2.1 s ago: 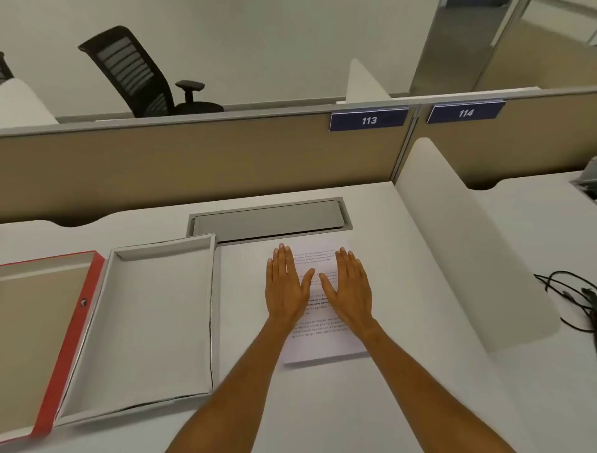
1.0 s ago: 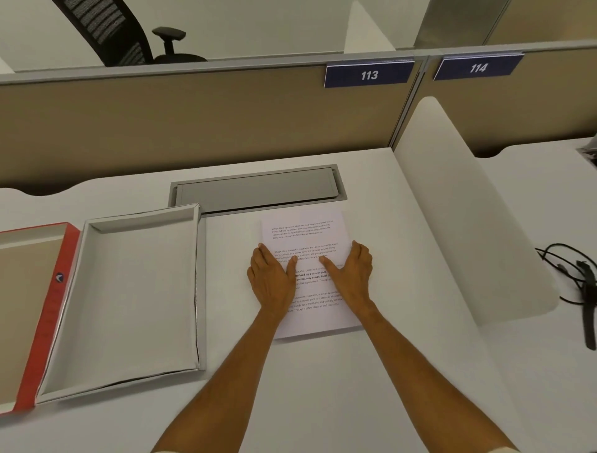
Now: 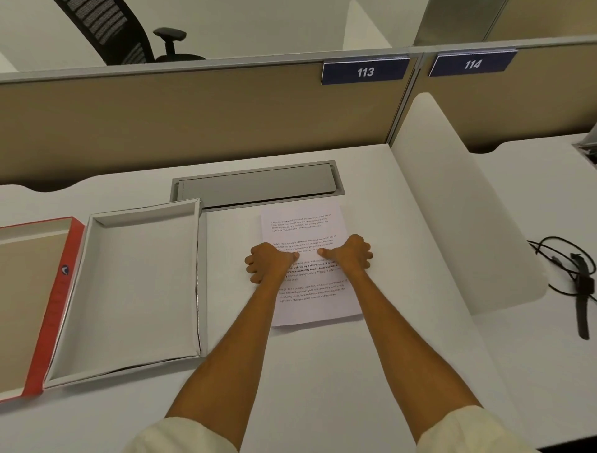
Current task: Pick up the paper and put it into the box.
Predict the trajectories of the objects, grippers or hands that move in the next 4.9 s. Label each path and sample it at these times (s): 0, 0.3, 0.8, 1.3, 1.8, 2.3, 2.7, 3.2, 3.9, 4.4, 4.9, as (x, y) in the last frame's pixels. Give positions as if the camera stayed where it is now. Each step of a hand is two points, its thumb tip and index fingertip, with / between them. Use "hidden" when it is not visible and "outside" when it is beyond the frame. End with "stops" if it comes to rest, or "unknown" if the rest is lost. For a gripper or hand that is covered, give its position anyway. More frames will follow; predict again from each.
stack of printed paper: (309, 262) (309, 261) (310, 261) (307, 258) (310, 242) (312, 247) (312, 250) (312, 252) (304, 237) (272, 236) (189, 262)
left hand: (299, 253)/(266, 255) (297, 252)/(270, 255) (299, 252)/(278, 253) (291, 256)/(274, 255) (289, 238)/(268, 231) (288, 249)/(264, 238) (288, 250)/(262, 238) (293, 254)/(261, 236) (285, 237)/(261, 226) (250, 229)/(227, 222) (168, 252)/(152, 245)
right hand: (320, 248)/(348, 245) (320, 249)/(347, 244) (317, 249)/(337, 248) (320, 249)/(342, 243) (333, 231)/(352, 223) (333, 242)/(356, 235) (333, 244)/(358, 232) (324, 251)/(357, 227) (321, 232)/(350, 218) (290, 225)/(323, 215) (214, 247)/(244, 236)

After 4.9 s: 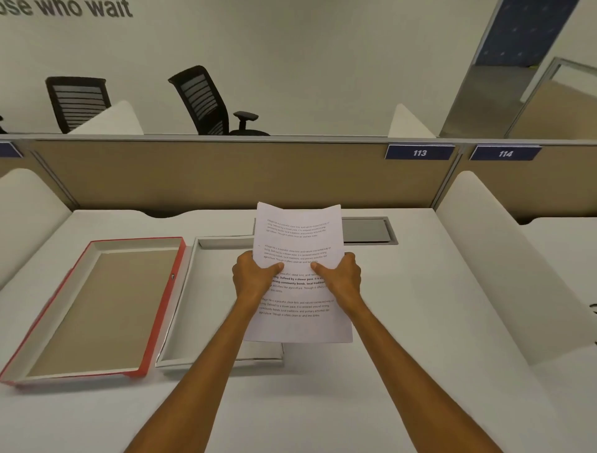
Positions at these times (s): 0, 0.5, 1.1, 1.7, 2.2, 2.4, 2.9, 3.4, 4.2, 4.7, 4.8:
stack of printed paper: (298, 271) (243, 278) (223, 285) (227, 287) (228, 290) (229, 291) (227, 292) (227, 292) (215, 284) (222, 286) (223, 287)
left hand: (280, 262)/(265, 257) (223, 270)/(215, 265) (204, 278)/(200, 273) (208, 281)/(204, 278) (209, 285)/(203, 282) (208, 286)/(202, 282) (210, 292)/(196, 283) (212, 293)/(197, 284) (222, 328)/(224, 319) (231, 328)/(231, 322) (231, 329)/(231, 322)
right hand: (314, 263)/(335, 259) (256, 270)/(279, 267) (246, 278)/(255, 277) (250, 279)/(258, 281) (256, 283)/(256, 285) (256, 288)/(260, 285) (254, 294)/(264, 282) (253, 293)/(265, 283) (237, 247)/(236, 237) (234, 246)/(232, 247) (235, 246)/(232, 248)

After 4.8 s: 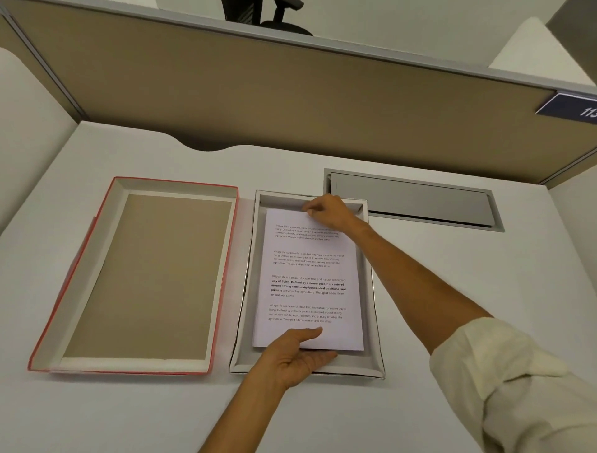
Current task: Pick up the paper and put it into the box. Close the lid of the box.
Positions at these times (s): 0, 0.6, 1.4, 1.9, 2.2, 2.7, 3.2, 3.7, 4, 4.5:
red box lid: (149, 272) (149, 272) (149, 272) (149, 272) (158, 276) (154, 277) (133, 269) (138, 282) (149, 281) (182, 280)
left hand: (327, 339)/(321, 325) (324, 345)/(319, 326) (198, 274)/(192, 260) (95, 279)/(65, 258) (97, 286)/(68, 272) (77, 279)/(71, 274) (42, 260)/(28, 240) (78, 244)/(23, 216) (122, 255)/(41, 199) (137, 245)/(126, 235)
right hand: (312, 212)/(305, 212) (312, 212)/(305, 211) (275, 220)/(275, 201) (200, 283)/(224, 256) (203, 292)/(215, 266) (209, 293)/(217, 266) (186, 275)/(200, 250) (50, 197)/(76, 211) (89, 208)/(113, 200) (174, 204)/(193, 199)

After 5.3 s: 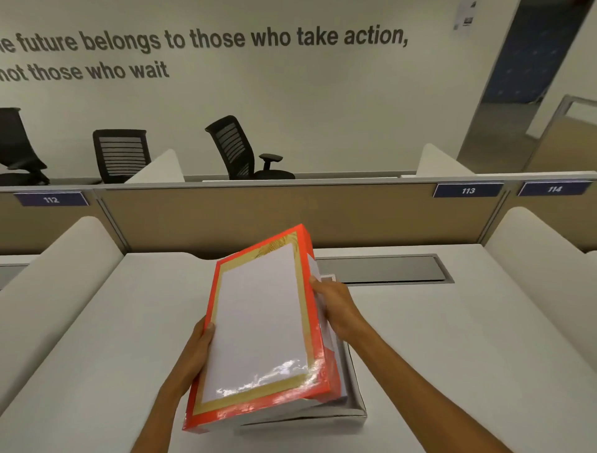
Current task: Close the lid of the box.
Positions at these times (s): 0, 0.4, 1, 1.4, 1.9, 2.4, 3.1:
red box lid: (261, 327) (289, 339) (296, 338) (295, 339) stops
left hand: (213, 321)/(214, 316) (243, 329)/(235, 318) (250, 330)/(240, 319) (253, 330)/(237, 319) (278, 326)/(265, 308) (280, 331)/(268, 311) (281, 334)/(269, 312)
right hand: (312, 279)/(307, 283) (340, 307)/(336, 300) (343, 314)/(346, 305) (338, 318)/(350, 306) (314, 330)/(326, 307) (314, 333)/(327, 310) (315, 336)/(327, 312)

